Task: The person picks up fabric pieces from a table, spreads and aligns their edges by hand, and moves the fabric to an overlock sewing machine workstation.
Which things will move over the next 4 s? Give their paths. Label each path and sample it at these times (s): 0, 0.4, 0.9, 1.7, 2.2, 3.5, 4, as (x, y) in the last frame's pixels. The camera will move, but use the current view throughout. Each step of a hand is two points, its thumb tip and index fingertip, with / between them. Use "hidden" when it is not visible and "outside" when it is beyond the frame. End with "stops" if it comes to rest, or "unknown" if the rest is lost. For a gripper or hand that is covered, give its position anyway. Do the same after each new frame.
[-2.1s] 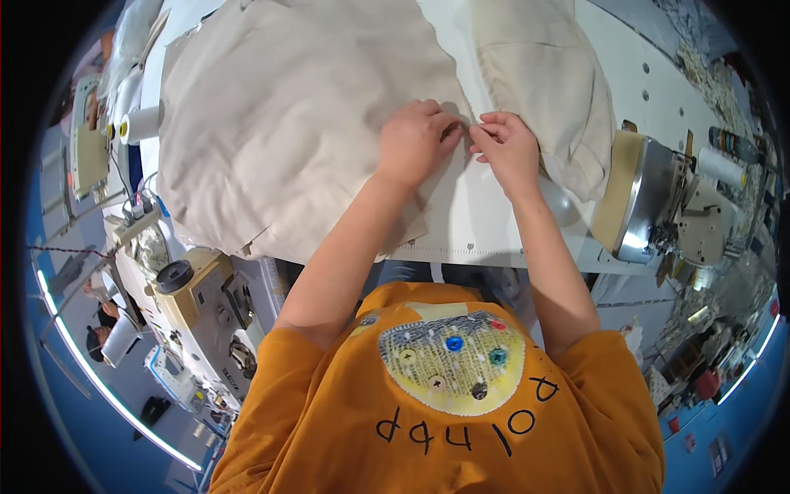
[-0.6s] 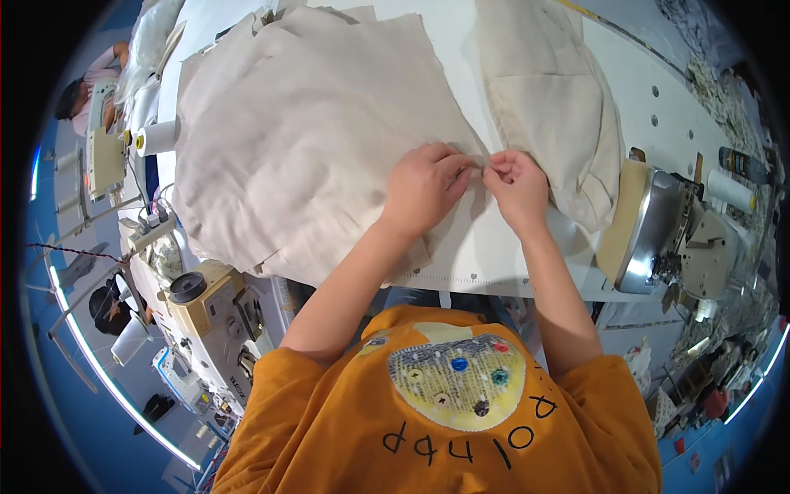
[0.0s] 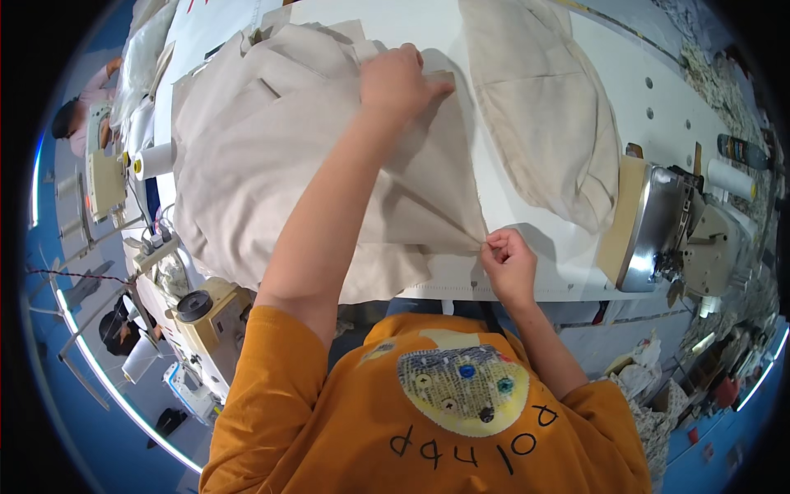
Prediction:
flat beige two-layer fabric panel: (346, 185) (362, 185) (345, 203) (350, 195) (349, 200) (300, 192) (343, 195)
left hand: (439, 81)/(414, 72) (437, 81)/(428, 81) (429, 93)/(434, 95) (428, 117)/(433, 117) (436, 133)/(439, 127) (428, 116)/(430, 98) (234, 162)/(229, 156)
right hand: (484, 246)/(490, 239) (483, 245)/(488, 237) (459, 123)/(472, 108) (447, 133)/(453, 126) (453, 143)/(459, 134) (474, 121)/(477, 113) (629, 103)/(633, 97)

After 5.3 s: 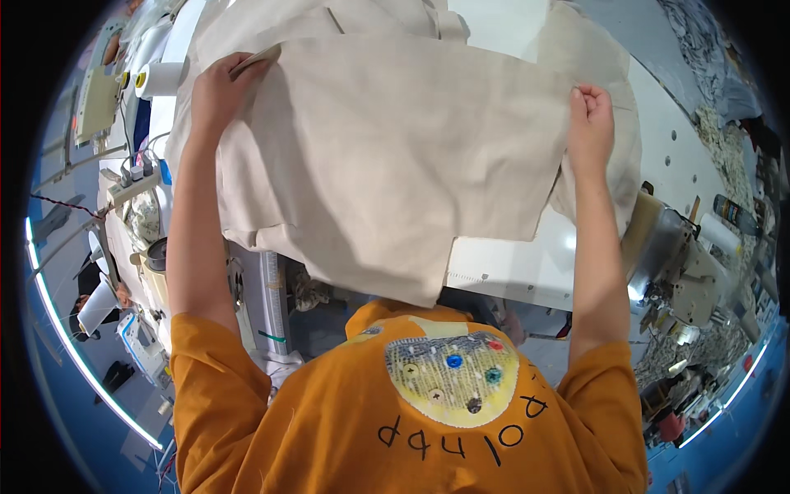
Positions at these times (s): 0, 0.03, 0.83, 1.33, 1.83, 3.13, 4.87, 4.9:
flat beige two-layer fabric panel: (389, 154) (386, 155) (375, 140) (374, 151) (373, 157) (389, 186) (398, 179) (398, 179)
left hand: (260, 68)/(251, 66) (263, 66)/(255, 63) (240, 64)/(226, 50) (270, 183)/(256, 161) (315, 269)/(292, 261) (342, 279)/(306, 269) (428, 299)/(431, 293) (427, 299)/(430, 292)
right hand: (575, 93)/(576, 89) (573, 90)/(574, 87) (574, 87)/(574, 84) (583, 86)/(584, 83) (584, 81)/(586, 78) (539, 143)/(549, 131) (458, 294)/(452, 297) (457, 294)/(452, 297)

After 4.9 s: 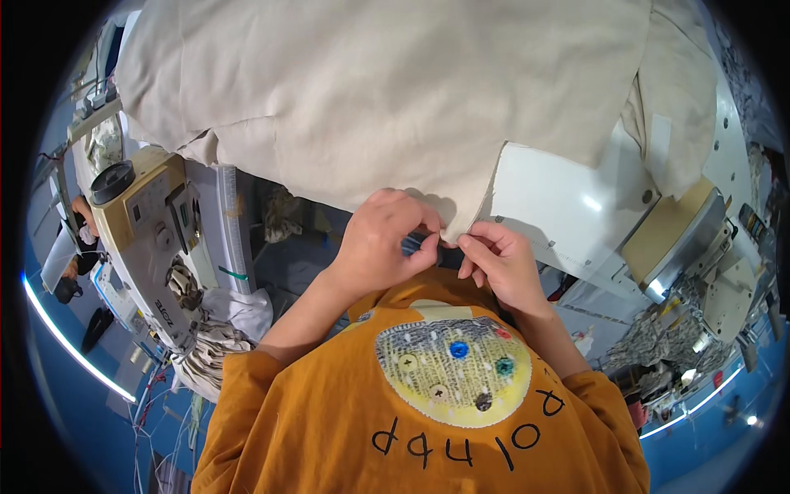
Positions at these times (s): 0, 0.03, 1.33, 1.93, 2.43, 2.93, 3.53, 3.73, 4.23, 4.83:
flat beige two-layer fabric panel: (401, 80) (401, 81) (397, 79) (397, 82) (395, 82) (395, 81) (377, 56) stops
left hand: (424, 239)/(429, 230) (423, 238)/(428, 229) (393, 187)/(378, 183) (390, 183)/(364, 186) (383, 181)/(356, 187) (388, 181)/(365, 174) (393, 189)/(369, 184) (388, 186)/(366, 182) (385, 177)/(357, 179) (386, 174)/(359, 180)
right hand: (464, 236)/(455, 239) (464, 237)/(455, 239) (473, 238)/(467, 238) (474, 235)/(470, 235) (472, 230)/(467, 230) (470, 226)/(467, 223) (472, 229)/(474, 221) (475, 232)/(480, 223) (474, 232)/(479, 224) (440, 242)/(458, 234)

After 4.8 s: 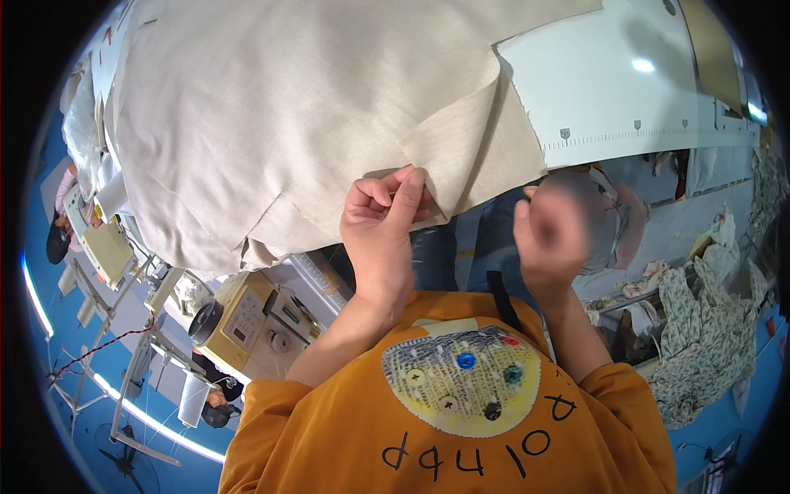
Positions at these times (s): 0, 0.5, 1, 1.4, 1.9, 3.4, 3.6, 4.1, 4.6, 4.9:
flat beige two-layer fabric panel: (327, 93) (330, 90) (332, 90) (329, 91) (323, 89) (307, 73) (310, 72) (299, 85) stops
left hand: (410, 174)/(389, 198) (409, 174)/(387, 199) (408, 174)/(388, 200) (409, 174)/(390, 198) (458, 211)/(431, 211) (393, 167)/(386, 162) (392, 166)/(388, 162) (393, 165)/(388, 161) (393, 165)/(389, 160) (428, 188)/(408, 166)
right hand: (519, 205)/(531, 185) (533, 200)/(541, 167) (553, 184)/(541, 145) (540, 193)/(528, 191) (500, 178)/(497, 185) (498, 165)/(520, 153) (495, 151)/(521, 147) (507, 146)/(514, 158) (517, 138)/(516, 162) (522, 141)/(506, 149)

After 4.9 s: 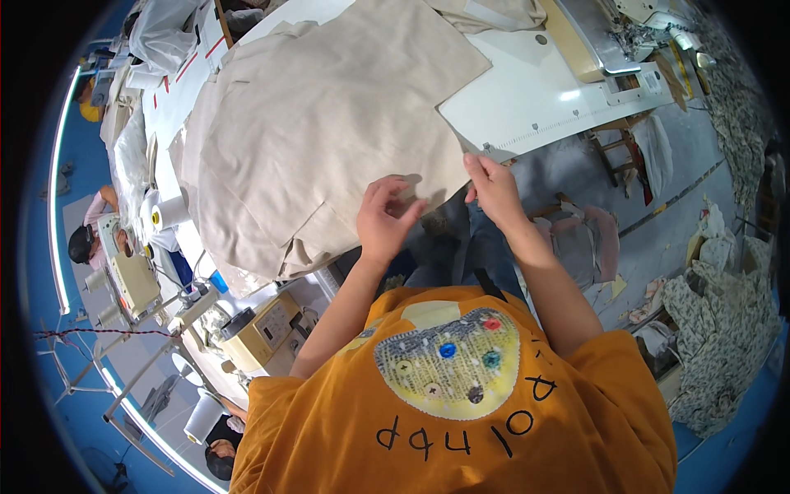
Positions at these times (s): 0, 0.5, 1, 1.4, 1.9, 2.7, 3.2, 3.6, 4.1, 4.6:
flat beige two-layer fabric panel: (343, 130) (344, 129) (341, 133) (342, 134) (337, 130) (334, 109) stops
left hand: (415, 197)/(401, 185) (421, 181)/(415, 180) (414, 178)/(410, 181) (415, 177)/(410, 179) (450, 204)/(452, 187) (433, 235)/(439, 226) (483, 188)/(494, 182) (551, 140)/(564, 136) (552, 135)/(563, 114) (575, 143)/(581, 123)
right hand: (464, 157)/(461, 170) (453, 168)/(475, 149) (456, 164)/(464, 165) (468, 155)/(464, 165) (464, 158)/(463, 173) (463, 184)/(467, 179) (533, 262)/(535, 262) (543, 236)/(543, 236) (540, 238)/(541, 232) (559, 224)/(557, 222)

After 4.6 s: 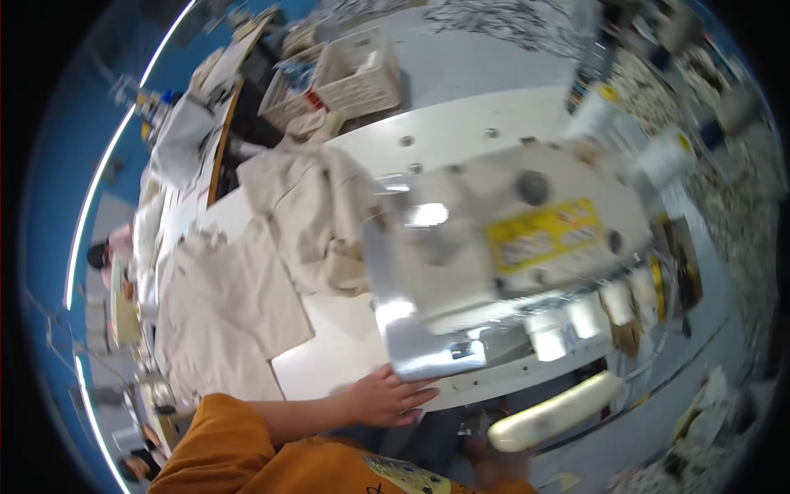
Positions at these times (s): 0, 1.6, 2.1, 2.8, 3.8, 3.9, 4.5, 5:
folded beige fabric bundle: (315, 216) (147, 161) (76, 282) (135, 362) hidden hidden hidden hidden
left hand: (416, 411)/(434, 390) (103, 194)/(112, 169) unknown
right hand: (478, 435)/(480, 431) (496, 407)/(499, 401) (479, 402)/(483, 393) (453, 415)/(454, 404) (389, 407)/(382, 398) (389, 410)/(381, 401) (403, 438)/(401, 438) (501, 407)/(500, 401)

